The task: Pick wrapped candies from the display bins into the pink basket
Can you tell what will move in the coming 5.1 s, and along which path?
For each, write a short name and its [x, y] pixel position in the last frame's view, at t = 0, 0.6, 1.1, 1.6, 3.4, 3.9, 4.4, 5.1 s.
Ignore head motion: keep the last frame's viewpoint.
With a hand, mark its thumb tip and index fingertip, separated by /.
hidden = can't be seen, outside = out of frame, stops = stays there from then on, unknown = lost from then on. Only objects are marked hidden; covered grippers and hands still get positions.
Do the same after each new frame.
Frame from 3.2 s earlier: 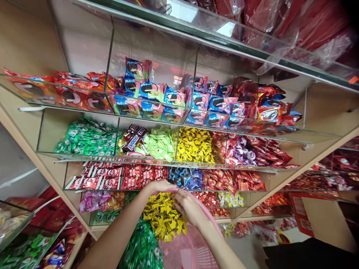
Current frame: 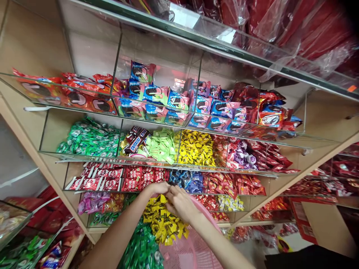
left hand: [173, 191]/[169, 194] [177, 190]/[170, 194] [175, 191]/[172, 193] [177, 189]/[173, 194] stops
right hand: [168, 203]/[167, 198] [161, 200]/[157, 200] [175, 182]/[174, 181] [203, 159]/[205, 160] [166, 193]/[165, 197] [166, 194]/[164, 198] [174, 186]/[170, 188] [195, 162]/[198, 157]

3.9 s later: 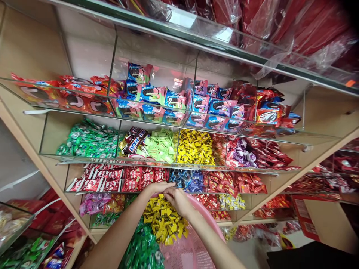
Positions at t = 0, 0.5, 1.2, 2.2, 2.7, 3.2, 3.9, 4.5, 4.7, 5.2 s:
yellow wrapped candy: hidden hidden [197, 156] [170, 209] [165, 203] [164, 199] hidden hidden hidden hidden
yellow wrapped candy: hidden hidden hidden hidden hidden hidden hidden hidden [204, 157] [178, 189]
right hand: [166, 194]/[164, 198] [173, 185]/[169, 188] [194, 161]/[197, 156] [174, 217]/[170, 212] [171, 209]/[168, 210] [171, 208]/[165, 204] [187, 173]/[185, 174] [208, 161]/[205, 159] [209, 158]/[207, 156] [180, 192]/[177, 190]

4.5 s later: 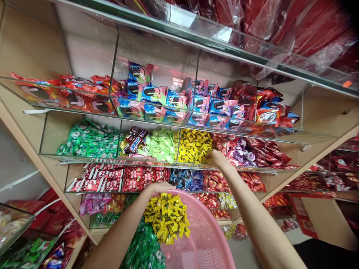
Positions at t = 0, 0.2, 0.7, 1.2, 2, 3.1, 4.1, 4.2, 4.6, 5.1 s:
yellow wrapped candy: hidden [204, 157] [179, 189] [170, 195] hidden hidden hidden hidden hidden hidden
yellow wrapped candy: hidden hidden hidden hidden hidden [180, 208] [180, 219] stops
right hand: [208, 161]/[206, 159] [209, 158]/[207, 155] [181, 191]/[178, 189] [174, 197]/[170, 195] [201, 159]/[198, 158] [180, 209]/[182, 208] [183, 221]/[184, 218] [183, 222]/[183, 219] [182, 223]/[182, 221] [182, 220]/[185, 221]

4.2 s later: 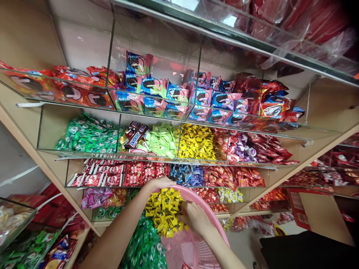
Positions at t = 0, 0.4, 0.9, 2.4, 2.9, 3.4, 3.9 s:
right hand: [183, 215]/[184, 213] [182, 216]/[182, 215] [182, 214]/[185, 215] [186, 219]/[180, 218] [183, 215]/[177, 214] [185, 218]/[178, 211] [192, 163]/[193, 166]

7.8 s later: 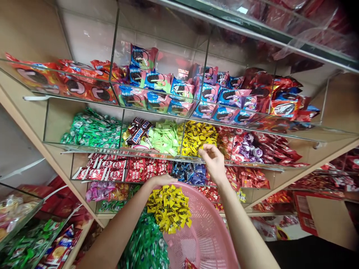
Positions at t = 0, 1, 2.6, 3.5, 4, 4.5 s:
yellow wrapped candy: [201, 149] [183, 203] hidden hidden hidden hidden
yellow wrapped candy: hidden hidden hidden [190, 193] [186, 194] [182, 190]
right hand: [200, 150]/[201, 148] [184, 201]/[186, 208] [188, 155]/[189, 156] [194, 192]/[193, 194] [192, 190]/[190, 194] [186, 187]/[186, 192]

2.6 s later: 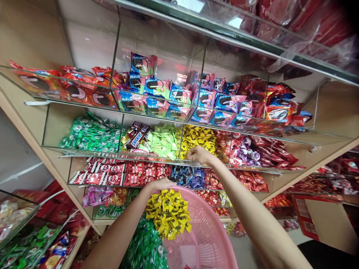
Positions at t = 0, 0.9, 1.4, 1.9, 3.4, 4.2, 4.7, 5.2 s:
yellow wrapped candy: hidden [189, 198] [185, 199] [181, 195] hidden hidden hidden hidden
right hand: [188, 159]/[188, 160] [194, 197]/[193, 199] [192, 195]/[190, 199] [185, 192]/[185, 197] [194, 164]/[197, 160] [186, 202]/[190, 201] [183, 204]/[186, 202] [180, 202]/[186, 203]

